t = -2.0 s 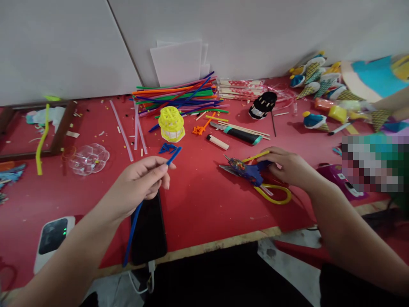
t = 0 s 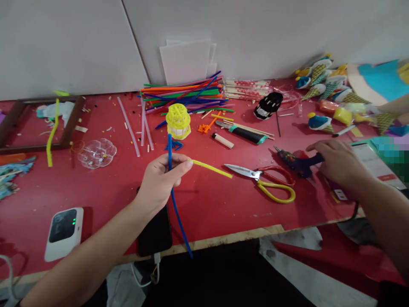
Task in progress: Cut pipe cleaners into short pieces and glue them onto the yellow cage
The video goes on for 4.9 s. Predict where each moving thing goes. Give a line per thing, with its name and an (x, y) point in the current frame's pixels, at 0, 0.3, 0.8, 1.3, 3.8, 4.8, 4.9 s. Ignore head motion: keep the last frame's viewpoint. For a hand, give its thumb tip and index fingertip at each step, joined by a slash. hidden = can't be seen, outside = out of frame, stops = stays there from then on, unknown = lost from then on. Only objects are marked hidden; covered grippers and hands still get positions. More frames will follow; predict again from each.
long blue pipe cleaner: (173, 198) (179, 202) (180, 215) (171, 200) (180, 213) (182, 216) (182, 216)
short yellow pipe cleaner: (211, 168) (216, 175) (209, 187) (209, 170) (244, 123) stops
yellow-handled scissors: (261, 178) (261, 178) (261, 178) (261, 178) (250, 204) (243, 211) (243, 211)
left hand: (193, 165)/(186, 162) (198, 175)/(194, 172) (203, 188)/(201, 187) (190, 172)/(181, 168) (196, 179)/(196, 182) (197, 183)/(197, 185) (197, 183)/(198, 186)
right hand: (307, 156)/(302, 152) (250, 176)/(242, 166) (211, 191)/(214, 193) (228, 174)/(231, 180) (236, 209)/(257, 222) (228, 215)/(250, 225) (228, 214)/(250, 225)

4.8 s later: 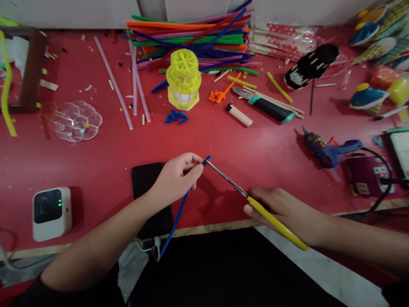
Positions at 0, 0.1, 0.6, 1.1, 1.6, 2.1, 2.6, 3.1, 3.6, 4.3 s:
right hand: (238, 206)/(258, 215) (238, 206)/(258, 215) (237, 203)/(261, 214) (237, 205)/(260, 216) (238, 208)/(260, 219) (238, 208)/(260, 216) (237, 210)/(259, 217) (239, 205)/(265, 219) (239, 211)/(267, 219) (241, 207)/(263, 219)

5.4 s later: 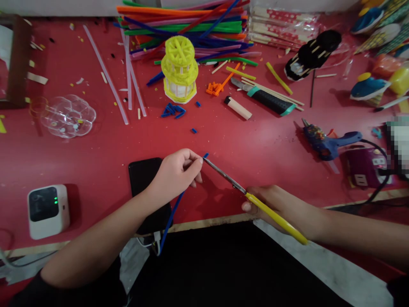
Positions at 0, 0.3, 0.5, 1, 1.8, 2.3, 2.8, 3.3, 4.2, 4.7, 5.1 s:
long blue pipe cleaner: (178, 200) (180, 200) (178, 201) (179, 200) (178, 200) (179, 199) (179, 200) (178, 200) (178, 200) (170, 203) (173, 200)
yellow-handled scissors: (251, 197) (252, 194) (251, 193) (253, 193) (252, 192) (253, 189) (255, 186) (253, 192) (252, 192) (254, 188) (256, 187)
right hand: (235, 205)/(258, 213) (236, 206)/(261, 213) (235, 203)/(262, 210) (239, 200)/(261, 211) (237, 200)/(260, 209) (237, 197)/(262, 207) (238, 194)/(266, 202) (238, 201)/(263, 209) (236, 199)/(260, 209) (236, 196)/(265, 205) (241, 195)/(267, 206)

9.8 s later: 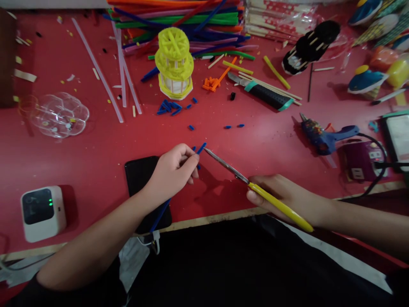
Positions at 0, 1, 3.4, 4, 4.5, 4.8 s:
long blue pipe cleaner: (169, 200) (167, 202) (193, 202) (185, 200) stops
yellow-handled scissors: (254, 187) (251, 185) (276, 201) (271, 202) (272, 202) (274, 204)
small blue pipe cleaner pieces: hidden (216, 128) (216, 128) (216, 128) (216, 128) (225, 125)
left hand: (197, 158)/(195, 165) (198, 159)/(195, 166) (203, 160)/(187, 124) (224, 128)/(208, 101) (223, 138)/(204, 107) (236, 143)/(226, 111)
right hand: (239, 196)/(263, 203) (236, 194)/(260, 201) (277, 216)/(270, 210) (273, 218)/(265, 207) (268, 217)/(264, 208) (275, 222)/(266, 207)

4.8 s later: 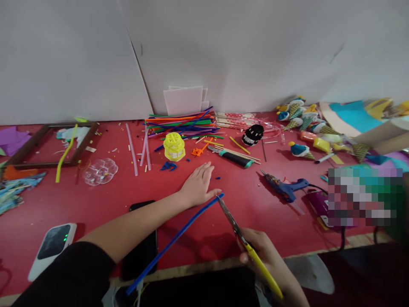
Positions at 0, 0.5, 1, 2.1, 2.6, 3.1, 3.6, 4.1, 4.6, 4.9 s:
long blue pipe cleaner: (173, 240) (175, 242) (172, 240) (166, 229) (166, 231) (168, 233) (167, 236) (167, 234) stops
yellow-handled scissors: (248, 247) (250, 245) (247, 248) (228, 223) (226, 224) (227, 225) (227, 226) (227, 226) (229, 223) (230, 222)
small blue pipe cleaner pieces: (211, 178) (205, 175) hidden (195, 179) stops
left hand: (221, 192)/(212, 168) (205, 183)/(194, 162) (224, 189)/(227, 186) (189, 196)/(188, 203) stops
right hand: (242, 260)/(248, 255) (244, 256)/(248, 256) (242, 259)/(246, 255) (213, 229)/(235, 240) (211, 228)/(235, 239) (212, 230)/(235, 240) (213, 233)/(234, 241) (211, 227)/(234, 241) (216, 227)/(234, 239) (215, 226)/(234, 240)

